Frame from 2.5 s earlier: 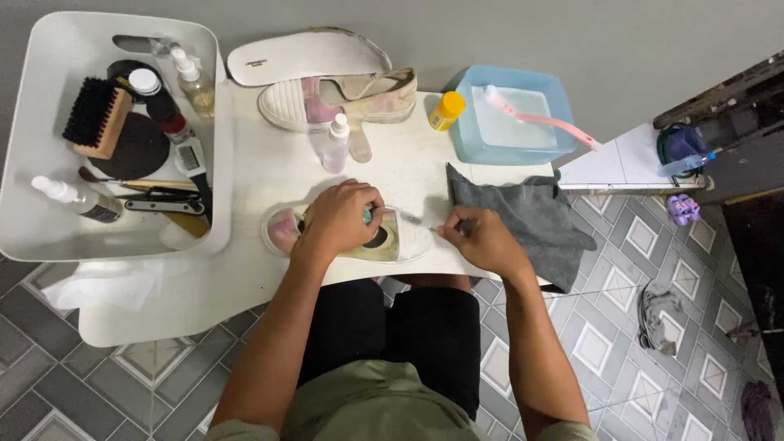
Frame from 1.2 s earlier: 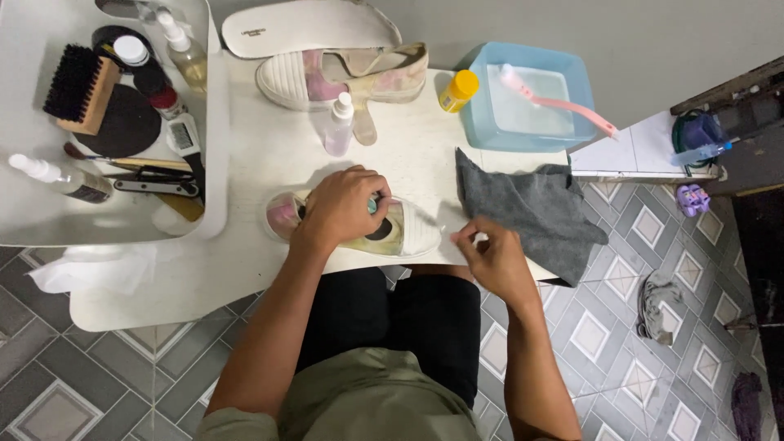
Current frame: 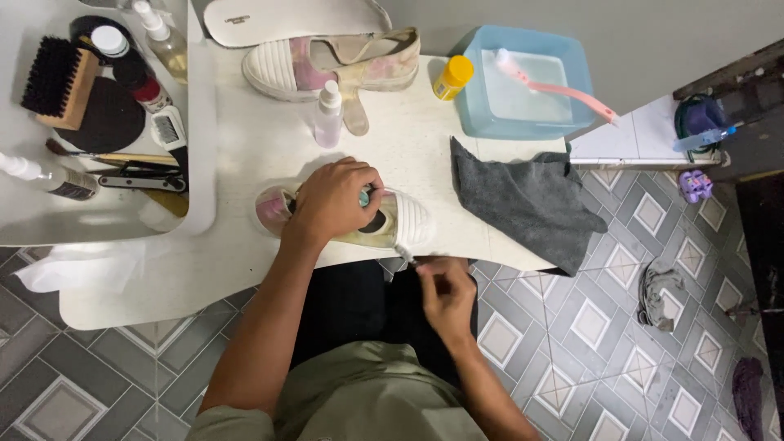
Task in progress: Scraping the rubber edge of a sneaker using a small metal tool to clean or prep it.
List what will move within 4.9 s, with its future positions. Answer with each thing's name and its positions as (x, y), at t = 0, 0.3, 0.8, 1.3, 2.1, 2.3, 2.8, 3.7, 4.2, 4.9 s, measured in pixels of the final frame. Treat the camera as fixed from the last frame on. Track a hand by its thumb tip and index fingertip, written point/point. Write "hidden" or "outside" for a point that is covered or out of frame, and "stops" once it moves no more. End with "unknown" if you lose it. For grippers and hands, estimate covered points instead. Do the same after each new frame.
small metal scraping tool: (409, 257) (427, 248) (424, 249) (419, 252) (438, 235) (422, 249) (426, 246) (441, 234) (426, 243) (410, 197)
right hand: (419, 262)/(422, 269) (434, 258)/(435, 266) (432, 256)/(434, 265) (428, 260)/(430, 269) (445, 247)/(442, 254) (431, 257)/(433, 270) (430, 249)/(431, 257) (448, 241)/(449, 251) (431, 245)/(436, 256) (434, 206)/(438, 210)

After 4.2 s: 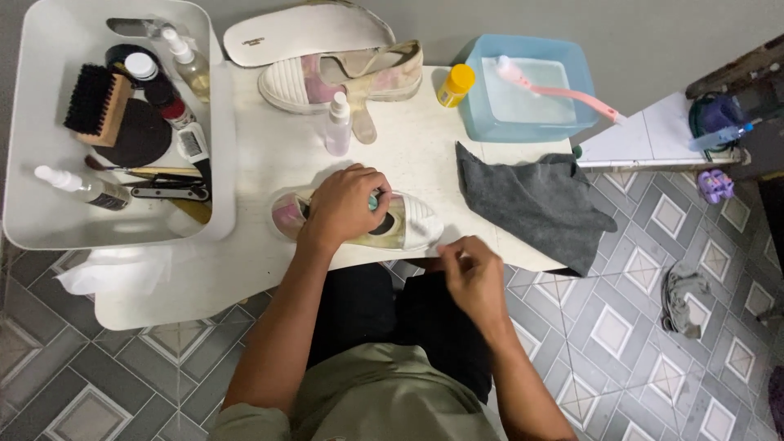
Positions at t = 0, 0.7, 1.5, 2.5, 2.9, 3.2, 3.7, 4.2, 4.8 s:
small metal scraping tool: (434, 245) (417, 202) (441, 232) (452, 203) (425, 208) (420, 210) (422, 213) (434, 202) (430, 197)
left hand: (386, 198)/(383, 200) (386, 197)/(383, 200) (379, 218)/(389, 195) (401, 216)/(397, 205) (400, 215)/(393, 201) (399, 214)/(393, 202) (400, 215)/(394, 202) (399, 212)/(393, 202) (393, 210)/(394, 196)
right hand: (438, 247)/(444, 257) (440, 210)/(444, 213) (461, 254)/(460, 244) (458, 225)/(458, 226) (431, 225)/(430, 229) (430, 225)/(429, 229) (430, 229)/(429, 233) (443, 218)/(442, 224) (441, 216)/(442, 224)

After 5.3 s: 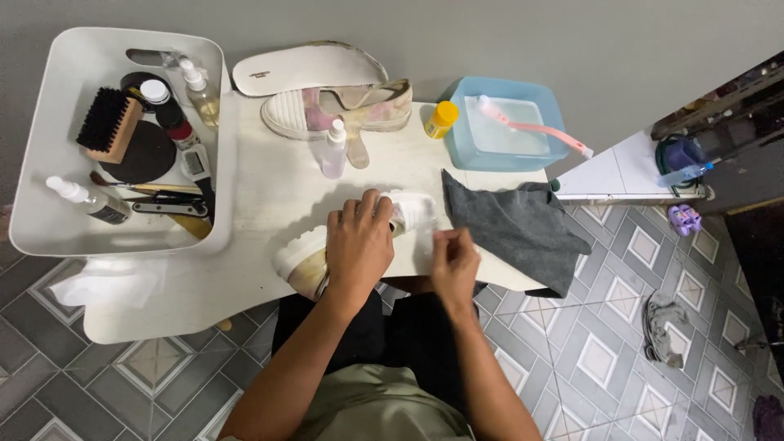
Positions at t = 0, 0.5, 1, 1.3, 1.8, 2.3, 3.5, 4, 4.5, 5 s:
pastel canvas sneaker with white rubber sole: (354, 240) (353, 234) (352, 232) (350, 227) stops
small metal scraping tool: (431, 220) (425, 215) (421, 212) (405, 220) (409, 222) (405, 226) (404, 223) (409, 217) (402, 204) (394, 205)
left hand: (383, 225)/(383, 212) (380, 215)/(378, 204) (379, 214)/(378, 203) (375, 209)/(374, 200) (366, 206)/(363, 201) stops
right hand: (438, 235)/(435, 238) (435, 229)/(435, 237) (432, 226)/(431, 234) (415, 235)/(416, 245) (414, 236)/(417, 245) (418, 242)/(421, 252) (414, 237)/(417, 246) (409, 227)/(411, 237) (411, 217)/(413, 223) (407, 214)/(412, 215)

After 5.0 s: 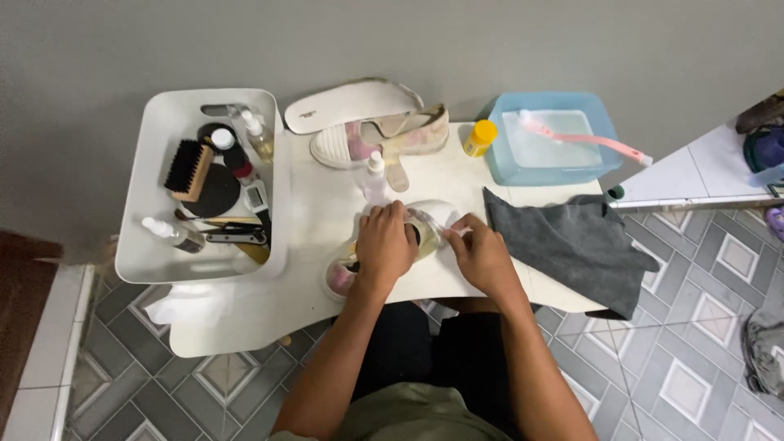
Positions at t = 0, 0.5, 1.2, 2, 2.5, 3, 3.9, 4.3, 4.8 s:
pastel canvas sneaker with white rubber sole: (392, 245) (389, 245) (391, 246) (393, 246) (393, 245) (392, 245) (392, 247) (393, 245) (408, 269)
small metal scraping tool: (435, 225) (452, 204) (456, 212) (461, 243) (451, 241) (450, 239) (468, 227) (462, 233) (497, 248)
left hand: (407, 227)/(405, 223) (408, 228)/(403, 222) (407, 227)/(403, 222) (406, 226)/(404, 221) (407, 225)/(404, 221) (407, 225)/(404, 220) (407, 226)/(404, 221) (438, 249)/(410, 204) (447, 287)/(432, 228)
right hand: (448, 234)/(454, 234) (467, 225)/(466, 223) (470, 232)/(471, 232) (474, 258)/(476, 261) (462, 254)/(462, 254) (458, 249)/(458, 251) (472, 240)/(473, 243) (476, 247)/(477, 252) (509, 266)/(509, 268)

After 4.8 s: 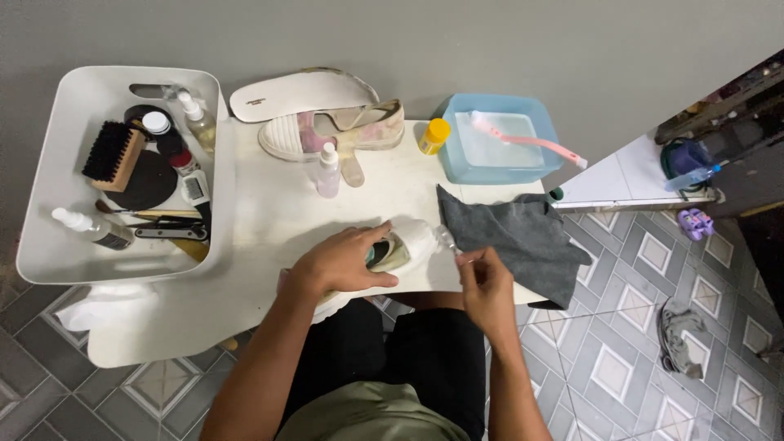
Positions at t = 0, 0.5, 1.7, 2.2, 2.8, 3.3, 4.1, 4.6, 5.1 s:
small metal scraping tool: (450, 244) (439, 233) (427, 240) (417, 236) (436, 220) (443, 231) (438, 238) (434, 243) (429, 247)
left hand: (400, 283)/(386, 224) (391, 275)/(383, 223) (384, 265)/(384, 219) (386, 267)/(384, 219) (390, 268)/(383, 219) (399, 296)/(398, 225) (412, 275)/(384, 219) stops
right hand: (460, 261)/(460, 263) (452, 249)/(451, 253) (442, 258)/(442, 258) (435, 254)/(430, 253) (449, 235)/(451, 244) (455, 246)/(460, 255) (447, 251)/(450, 256) (439, 251)/(445, 255) (432, 253)/(439, 257)

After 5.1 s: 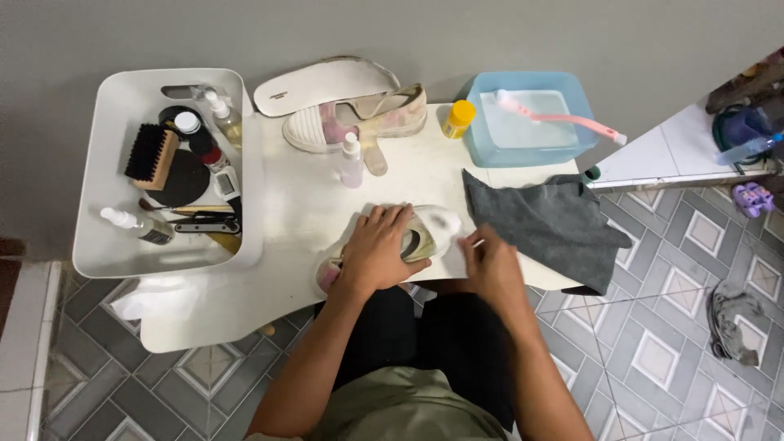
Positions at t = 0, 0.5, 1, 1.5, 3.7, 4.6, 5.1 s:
pastel canvas sneaker with white rubber sole: (388, 247) (388, 245) (372, 245) (398, 257) (390, 243) (394, 248) (396, 250)
small metal scraping tool: (457, 236) (455, 233) (449, 227) (451, 225) hidden (441, 221) (441, 216)
left hand: (435, 260)/(411, 207) (417, 261)/(378, 211) (373, 237)/(365, 223) (409, 273)/(405, 251) (406, 260)/(391, 238) (411, 265)/(398, 244) (412, 266)/(400, 245)
right hand: (460, 242)/(467, 246) (467, 248)/(474, 253) (462, 245)/(464, 243) (460, 244)/(459, 244) (368, 381)/(349, 382) (452, 236)/(450, 239) (450, 230)/(452, 237)

